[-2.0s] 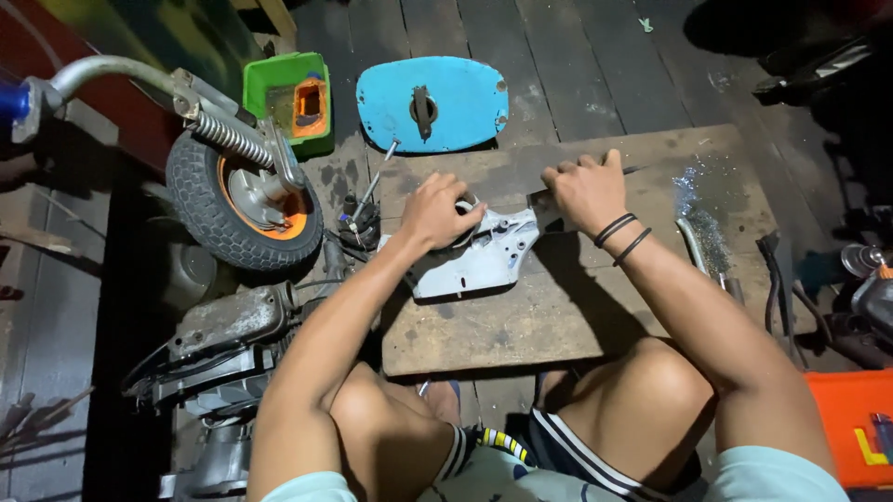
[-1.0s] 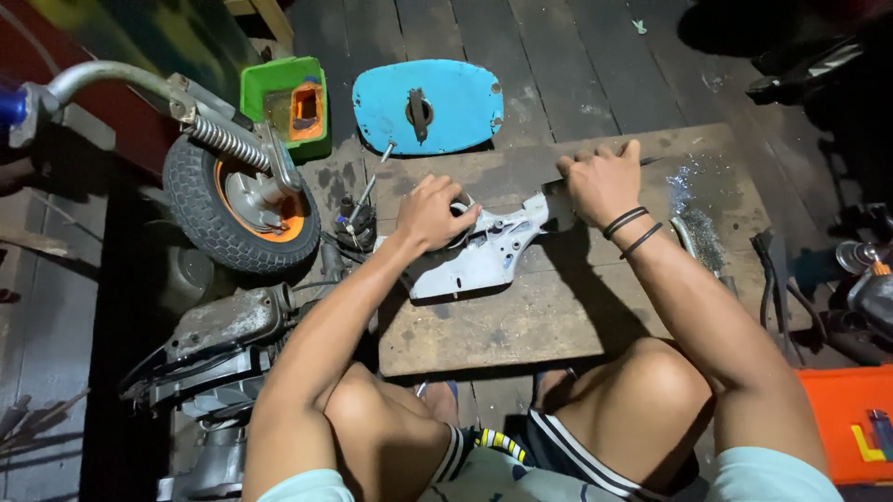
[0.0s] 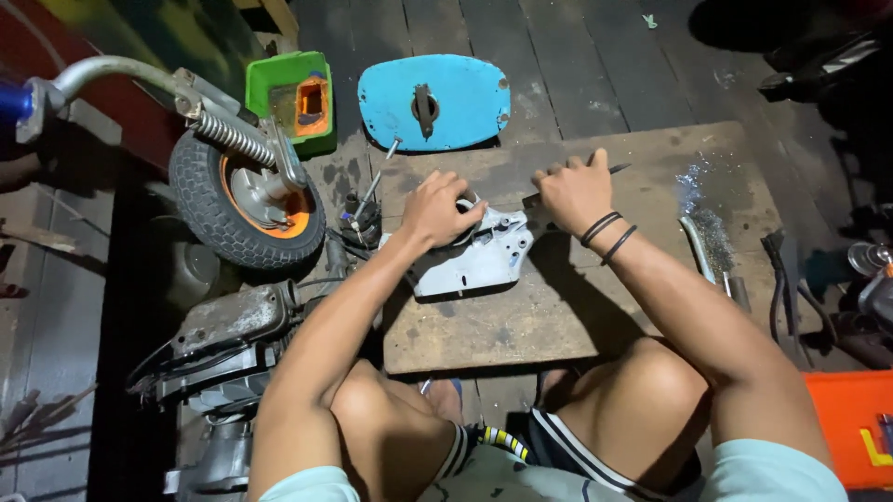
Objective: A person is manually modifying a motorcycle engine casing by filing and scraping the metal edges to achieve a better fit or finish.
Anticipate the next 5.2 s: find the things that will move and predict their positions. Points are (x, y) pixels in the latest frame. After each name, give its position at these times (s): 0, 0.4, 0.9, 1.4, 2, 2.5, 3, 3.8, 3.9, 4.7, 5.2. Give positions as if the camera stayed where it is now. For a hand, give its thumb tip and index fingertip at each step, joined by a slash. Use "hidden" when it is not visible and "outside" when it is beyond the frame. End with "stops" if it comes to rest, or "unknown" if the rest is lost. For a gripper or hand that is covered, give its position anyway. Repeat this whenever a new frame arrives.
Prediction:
flat metal hand file: (573, 185) (586, 184) (583, 185) (588, 178) (580, 182) (585, 179) (598, 170) (589, 169) (602, 169) (624, 163) (626, 176)
left hand: (483, 204)/(463, 204) (485, 209)/(464, 208) (486, 210)/(466, 208) (489, 209)/(462, 207) (486, 206)/(465, 203) (486, 206)/(465, 204) (486, 205)/(460, 204) (486, 206)/(460, 204) (484, 205)/(460, 204) (484, 208)/(460, 199) (501, 263)/(480, 242)
right hand: (550, 178)/(543, 180) (560, 174)/(558, 189) (555, 177)/(554, 185) (558, 171)/(557, 183) (556, 177)/(552, 181) (564, 171)/(557, 180) (571, 160)/(569, 165) (564, 162)/(558, 166) (577, 164)/(572, 166) (574, 173)/(599, 165) (587, 193)/(614, 193)

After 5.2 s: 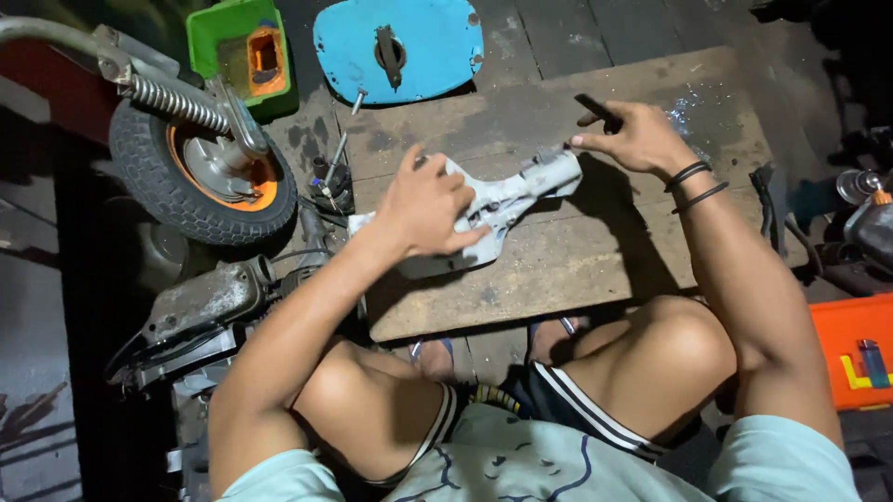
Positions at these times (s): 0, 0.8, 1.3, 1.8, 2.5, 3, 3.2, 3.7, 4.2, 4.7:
white metal motorcycle casing: (463, 216) (472, 234) (457, 224) (451, 221) (453, 210) (465, 198) (468, 196) (477, 173) (464, 174) (465, 173)
flat metal hand file: (614, 121) (598, 154) (591, 138) (586, 149) (588, 156) (599, 155) (601, 157) hidden hidden hidden
left hand: (482, 226)/(459, 205) (507, 246)/(487, 231) (462, 189)/(451, 157) (425, 237)/(408, 168) (379, 250)/(366, 205) (391, 239)/(369, 196) (404, 229)/(373, 198) (438, 158)/(416, 142) (421, 135)/(390, 146) (427, 125)/(398, 139)
right hand: (572, 143)/(602, 141) (574, 182)/(599, 182) (560, 154)/(591, 159) (559, 170)/(577, 155) (567, 178)/(570, 142) (579, 169)/(582, 143) (582, 170)/(589, 150) (573, 169)/(562, 148) (538, 185)/(534, 169) (535, 188)/(520, 170)

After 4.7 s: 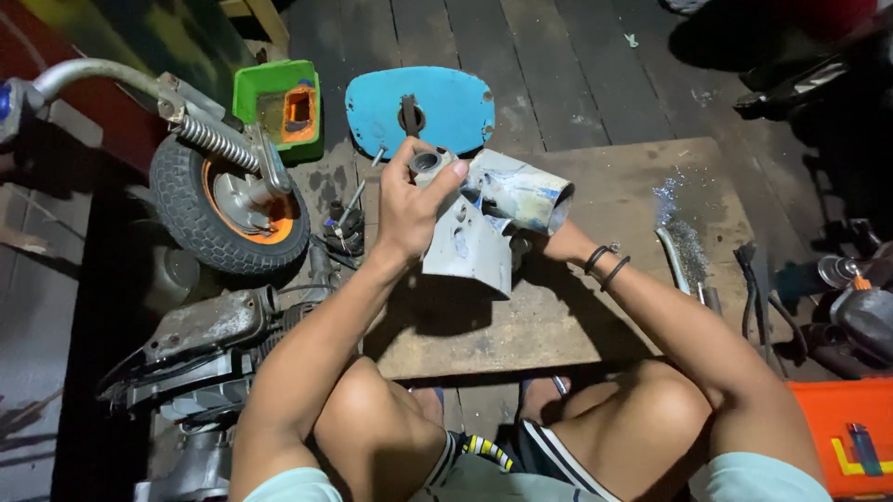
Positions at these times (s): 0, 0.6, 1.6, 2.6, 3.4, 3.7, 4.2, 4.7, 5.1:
white metal motorcycle casing: (487, 213) (483, 213) (473, 211) (452, 203) (454, 205) (460, 207) (454, 202) stops
flat metal hand file: hidden hidden hidden (576, 181) (562, 183) (556, 185) (545, 181) (563, 177) (555, 182)
left hand: (469, 164)/(440, 175) (464, 163)/(439, 174) (442, 166)/(431, 173) (397, 145)/(405, 134) (403, 154)/(414, 138) (418, 158)/(425, 142) (406, 151)/(412, 134) (403, 150)/(408, 137) (399, 147)/(407, 134)
right hand: (546, 235)/(533, 218) (558, 244)/(550, 229) (531, 194)/(530, 183) (567, 188)/(566, 173) (539, 204)/(549, 203) (545, 212)/(542, 193) (542, 208)/(534, 179) (547, 192)/(565, 200) (539, 198)/(543, 184)

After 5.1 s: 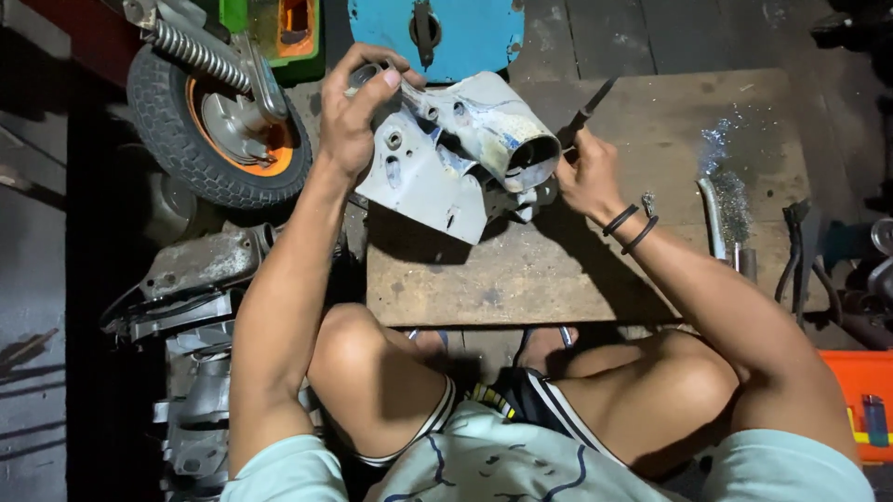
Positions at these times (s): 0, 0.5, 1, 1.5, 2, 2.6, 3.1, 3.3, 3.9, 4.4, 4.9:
flat metal hand file: (572, 130) (563, 127) (577, 121) (574, 121) (558, 135) (565, 123) (562, 136) (564, 136) (571, 136) (558, 131) (551, 128)
right hand: (553, 148)/(559, 132) (554, 153)/(554, 128) (551, 150)/(553, 129) (551, 149)/(553, 134) (544, 173)/(547, 127) (550, 166)/(548, 161) (541, 164)/(544, 169) (540, 166)/(540, 169) (544, 169)/(548, 157) (543, 170)/(542, 140) (548, 179)/(540, 126)

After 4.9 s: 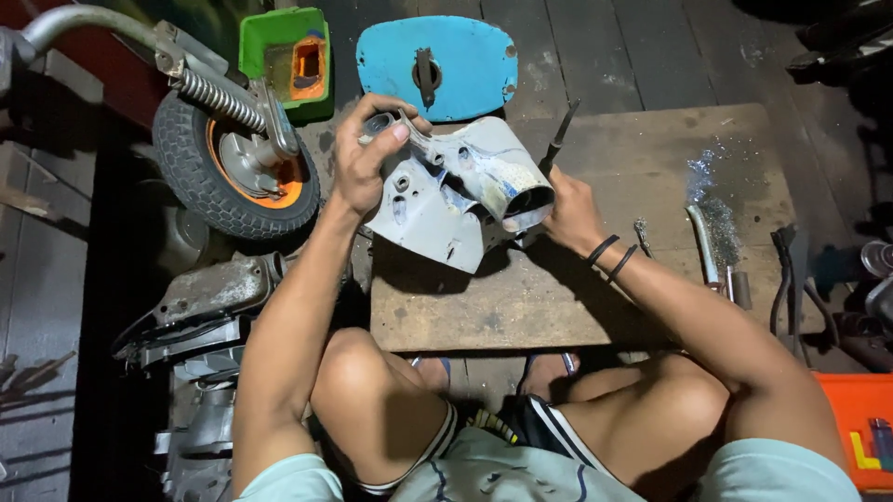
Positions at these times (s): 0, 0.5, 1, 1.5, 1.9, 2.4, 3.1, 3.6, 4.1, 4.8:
flat metal hand file: (548, 159) (543, 162) (540, 160) (537, 155) (547, 160) (539, 163) (553, 161) (563, 161) (563, 155) (572, 167)
right hand: (546, 207)/(537, 158) (536, 207)/(541, 186) (539, 182)/(543, 197) (534, 194)/(538, 188) (541, 207)/(536, 166) (535, 200)/(538, 189) (541, 199)/(538, 186) (539, 195)/(539, 186) (531, 195)/(531, 182) (545, 191)/(543, 189)

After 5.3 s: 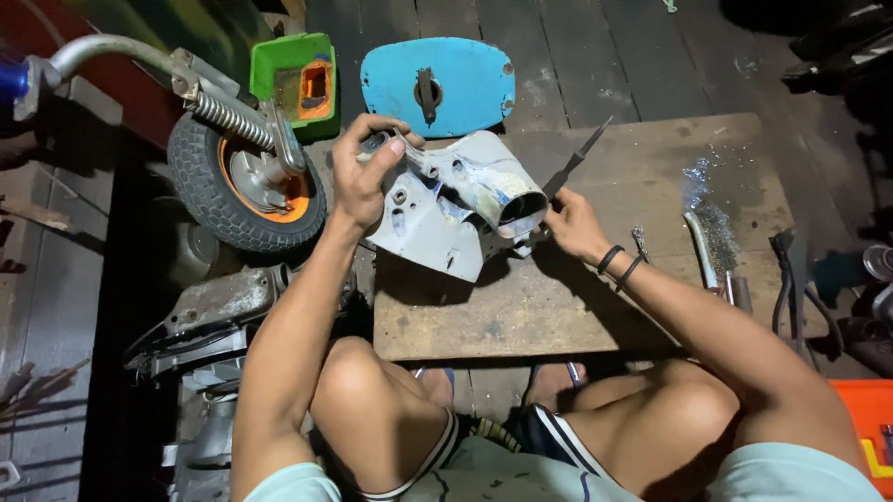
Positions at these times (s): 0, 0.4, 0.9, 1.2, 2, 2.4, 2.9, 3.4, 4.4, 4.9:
flat metal hand file: (564, 173) (565, 179) (564, 179) (547, 191) (547, 193) (547, 188) (545, 196) (548, 185) (540, 180) (537, 187)
right hand: (542, 204)/(540, 197) (537, 206)/(538, 209) (538, 211)/(541, 208) (533, 211)/(538, 212) (531, 217)/(534, 212) (532, 211)/(533, 210) (531, 217)/(534, 214) (538, 209)/(538, 206) (530, 216)/(531, 204) (528, 217)/(523, 189)

